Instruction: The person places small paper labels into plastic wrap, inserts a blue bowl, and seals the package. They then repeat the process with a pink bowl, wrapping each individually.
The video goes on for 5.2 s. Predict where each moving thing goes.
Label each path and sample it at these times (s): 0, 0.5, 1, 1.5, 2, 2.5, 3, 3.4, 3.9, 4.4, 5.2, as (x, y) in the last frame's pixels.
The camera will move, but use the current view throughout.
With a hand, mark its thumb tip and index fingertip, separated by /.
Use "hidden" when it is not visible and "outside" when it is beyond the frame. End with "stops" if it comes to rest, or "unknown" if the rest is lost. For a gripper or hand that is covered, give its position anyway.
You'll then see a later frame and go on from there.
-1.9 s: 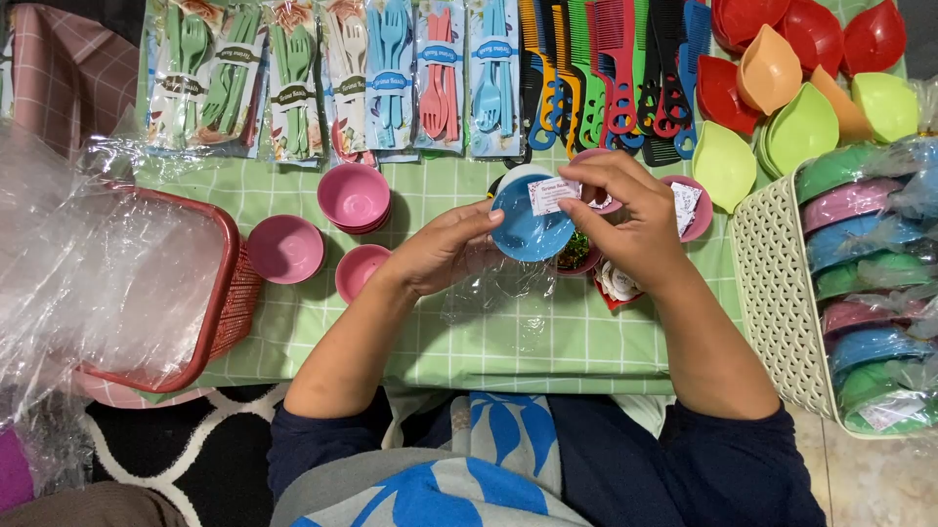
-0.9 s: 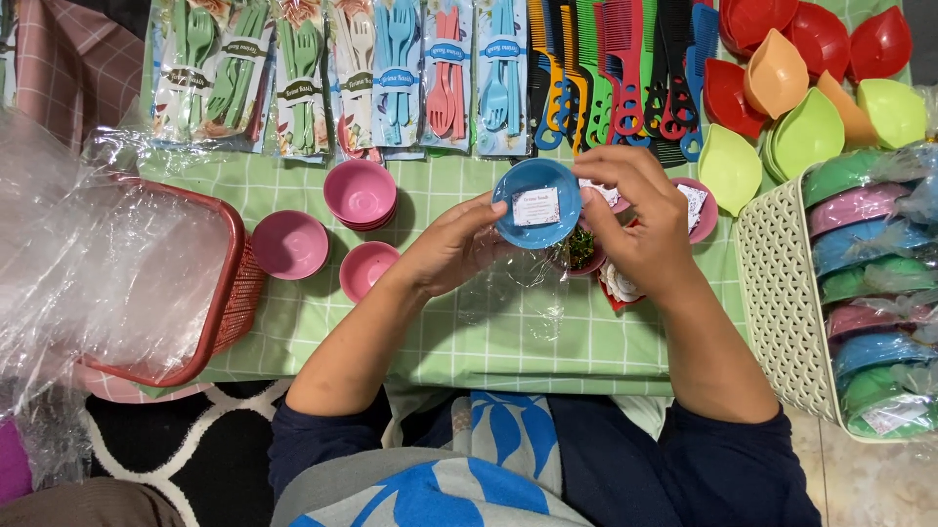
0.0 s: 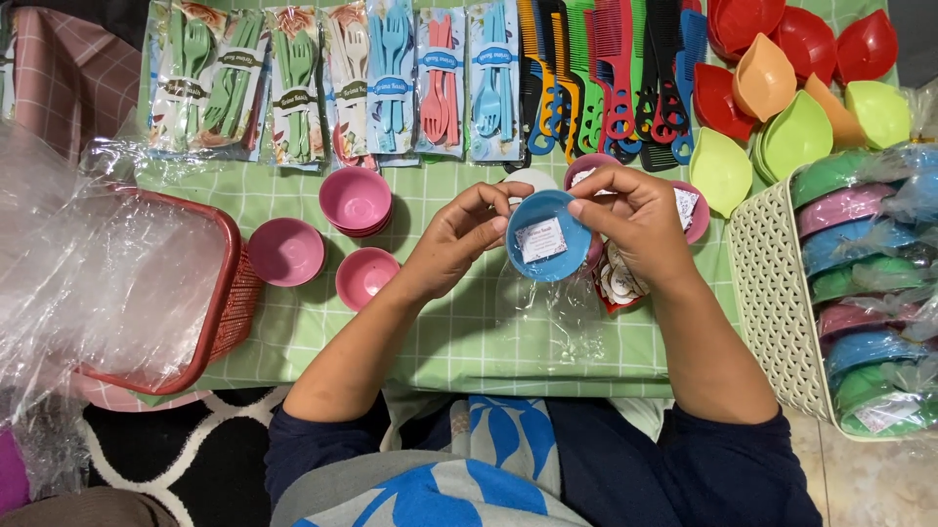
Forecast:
small blue bowl: (548, 236) (513, 240) (505, 271) (504, 297) (549, 255) (551, 255) (536, 282) (521, 286) (520, 289) (523, 265) (507, 271)
clear plastic bag: (551, 278) (489, 278) (494, 278) (504, 282) (541, 262) (547, 261) (540, 282) (533, 273) (538, 268) (530, 245) (516, 249)
small white paper label: (541, 240) (514, 246) (500, 265) (495, 292) (541, 254) (551, 251) (539, 285) (521, 292) (523, 292) (524, 260) hidden
left hand: (505, 219)/(506, 216) (478, 201)/(480, 202) (493, 205)/(496, 206) (500, 213)/(507, 207) (533, 265)/(548, 219) (532, 265)/(554, 233) (533, 273)/(559, 232) (530, 275)/(552, 235) (521, 282)/(543, 230) (527, 250)/(535, 192) (477, 200)/(490, 193)
right hand: (570, 207)/(571, 195) (562, 243)/(555, 209) (553, 237)/(529, 241) (529, 266)/(525, 265) (567, 231)/(568, 226) (570, 222)/(575, 230) (553, 258)/(559, 232) (557, 252)/(565, 243) (585, 210)/(583, 164) (580, 192)/(580, 203) (559, 222)/(562, 234)

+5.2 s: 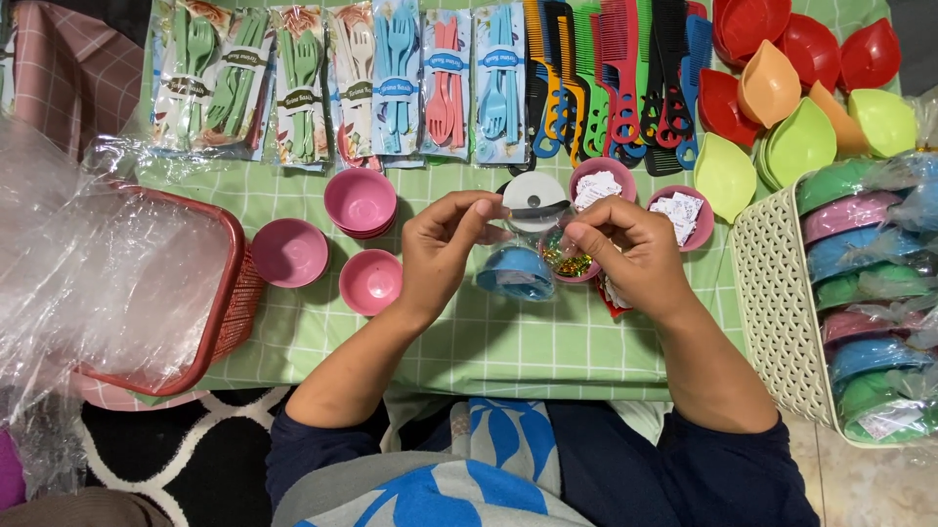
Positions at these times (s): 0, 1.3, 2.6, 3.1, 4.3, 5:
small blue bowl: (516, 274) (518, 263) (517, 302) (528, 294) (539, 286) (526, 278)
clear plastic bag: (525, 252) (528, 245) (528, 292) (531, 285) (541, 280) (523, 263)
left hand: (487, 202)/(500, 195) (504, 213)/(532, 215) (544, 256)/(549, 260) (539, 254)/(538, 266) (549, 271)/(538, 261) (511, 241)/(510, 239)
right hand: (569, 226)/(571, 237) (603, 211)/(607, 209) (564, 251)/(548, 256) (556, 268)/(554, 259) (549, 259)/(560, 247) (519, 256)/(518, 245)

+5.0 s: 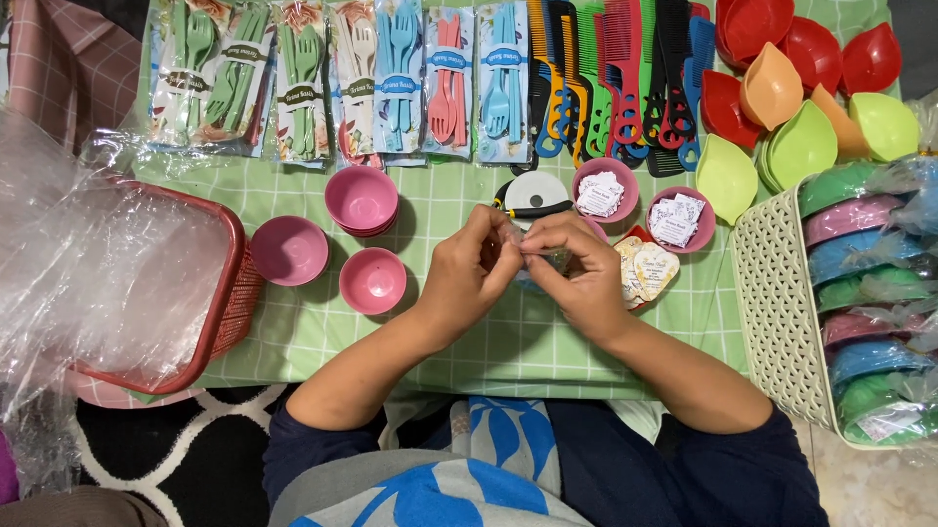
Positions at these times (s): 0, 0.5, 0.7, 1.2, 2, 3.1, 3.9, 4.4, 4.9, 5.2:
small blue bowl: (528, 278) (525, 284) (534, 282) (527, 283) (524, 291) (522, 278) (518, 276) (523, 282) (510, 274) (510, 272)
left hand: (513, 241)/(512, 239) (516, 228)/(527, 236) (533, 244)/(528, 235) (521, 237)/(519, 237) (508, 228)/(519, 242) (504, 233)/(505, 235) (537, 260)/(556, 234) (534, 231)/(544, 242) (523, 216)/(537, 222) (511, 209)/(543, 218)
right hand: (521, 256)/(521, 245) (534, 239)/(535, 227) (543, 234)/(546, 222) (540, 239)/(543, 224) (532, 247)/(531, 240) (515, 264)/(519, 251) (545, 246)/(554, 252) (564, 226)/(559, 227) (528, 240)/(531, 236) (528, 240)/(530, 235)

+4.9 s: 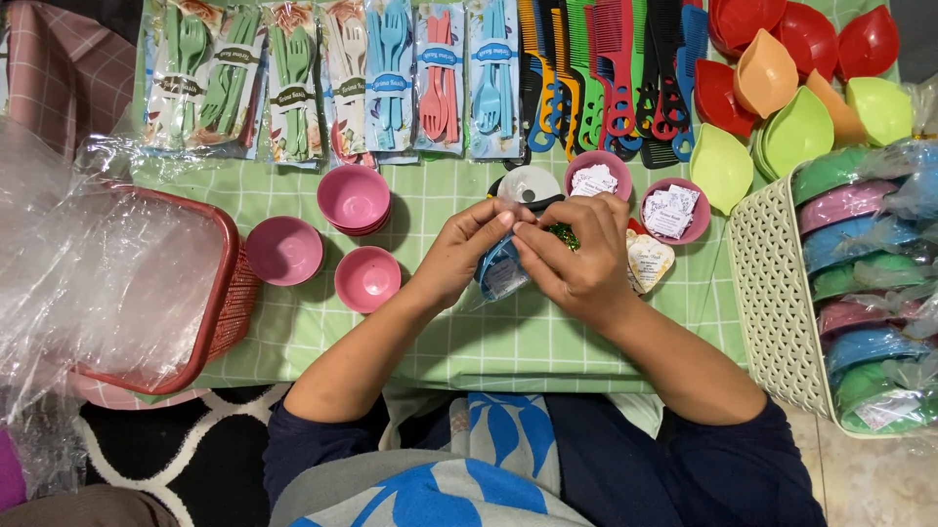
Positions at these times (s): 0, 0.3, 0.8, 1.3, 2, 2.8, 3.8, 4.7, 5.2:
small blue bowl: (501, 269) (501, 268) (516, 282) (524, 282) (483, 241) (503, 277) (510, 280) hidden hidden
clear plastic bag: (503, 263) (503, 258) (523, 266) (533, 261) (479, 224) (512, 261) (515, 262) (554, 263) (541, 244)
small white paper label: (504, 277) (507, 284) hidden hidden (489, 255) (507, 281) (509, 293) hidden hidden
metallic twist tie: hidden hidden hidden hidden hidden (570, 221) (558, 217) (550, 246) hidden
left hand: (514, 211)/(528, 217) (502, 204)/(535, 213) (540, 248)/(543, 264) (537, 250)/(541, 270) (466, 182)/(482, 196) (531, 236)/(542, 250) (525, 223)/(540, 234) (536, 261)/(544, 259) (530, 250)/(536, 247)
right hand: (518, 235)/(522, 231) (518, 236)/(520, 230) (522, 243)/(557, 183) (554, 207)/(564, 186) (568, 226)/(566, 225) (586, 225)/(586, 225) (574, 216)/(569, 218) (556, 243)/(553, 243) (547, 236)/(551, 238)

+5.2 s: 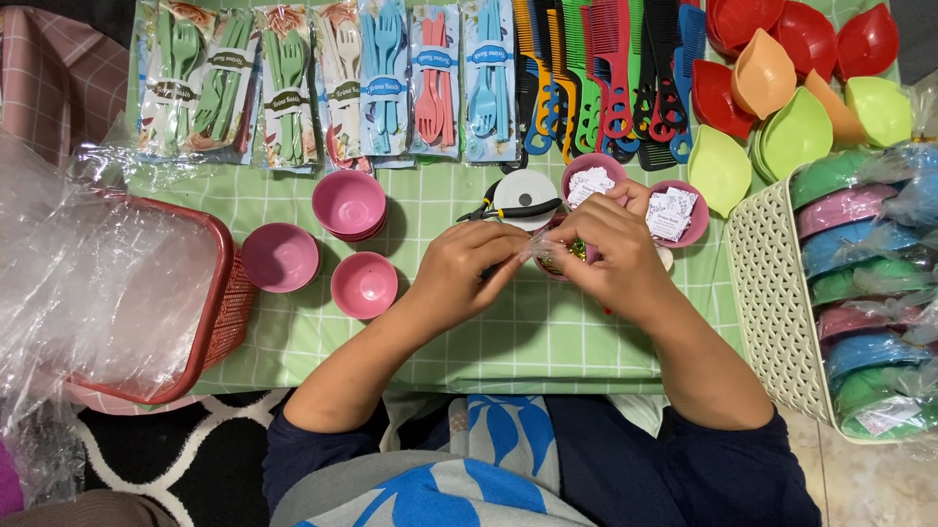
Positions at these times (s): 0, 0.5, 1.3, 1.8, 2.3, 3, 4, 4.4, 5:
small blue bowl: hidden (489, 261) (523, 292) (535, 313) (522, 299) (507, 276) (504, 265) (508, 259) (531, 296)
clear plastic bag: (538, 250) (508, 239) (522, 275) (531, 300) (519, 286) (510, 266) (513, 255) (516, 250) (530, 277)
small white paper label: hidden hidden hidden (540, 322) (528, 304) hidden hidden hidden (536, 301)
left hand: (527, 256)/(533, 253) (511, 242)/(518, 240) (534, 270)/(536, 263) (522, 279)/(532, 272) (520, 268)/(519, 253) (505, 235)/(508, 220) (518, 239)/(521, 239) (520, 253)/(526, 234) (540, 273)/(539, 261)
right hand: (543, 242)/(548, 244) (572, 218)/(580, 221) (535, 266)/(544, 263) (539, 270)/(532, 266) (533, 265)/(524, 261) (528, 259)/(532, 254) (526, 252)/(528, 249) (528, 249)/(531, 245) (540, 251)/(542, 192)

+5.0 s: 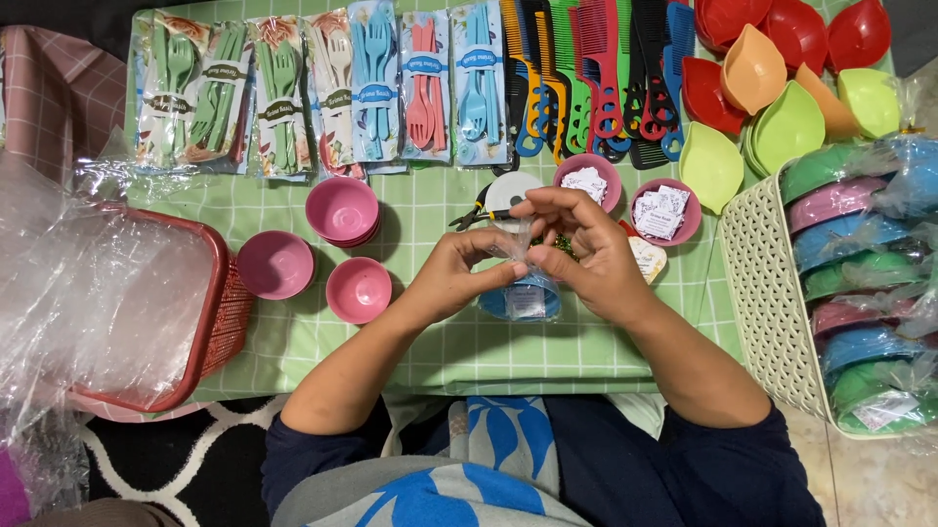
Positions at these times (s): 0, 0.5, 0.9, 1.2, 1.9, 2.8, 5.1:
small blue bowl: (520, 297) (519, 282) (514, 288) (498, 264) (492, 261) (503, 286) hidden
clear plastic bag: (519, 278) (522, 269) (518, 270) (501, 248) (496, 245) (506, 270) hidden
small white paper label: (525, 302) (516, 294) (508, 301) (503, 278) (495, 275) (511, 300) hidden
left hand: (529, 274)/(528, 262) (532, 269)/(524, 253) (535, 274)/(522, 250) (507, 242)/(499, 221) (500, 236)/(487, 221) (508, 267)/(503, 244) (432, 319)/(454, 282)
right hand: (526, 252)/(527, 193) (534, 233)/(538, 215) (541, 228)/(552, 217) (518, 259)/(530, 185) (506, 249)/(503, 200) (530, 298)/(517, 245) outside

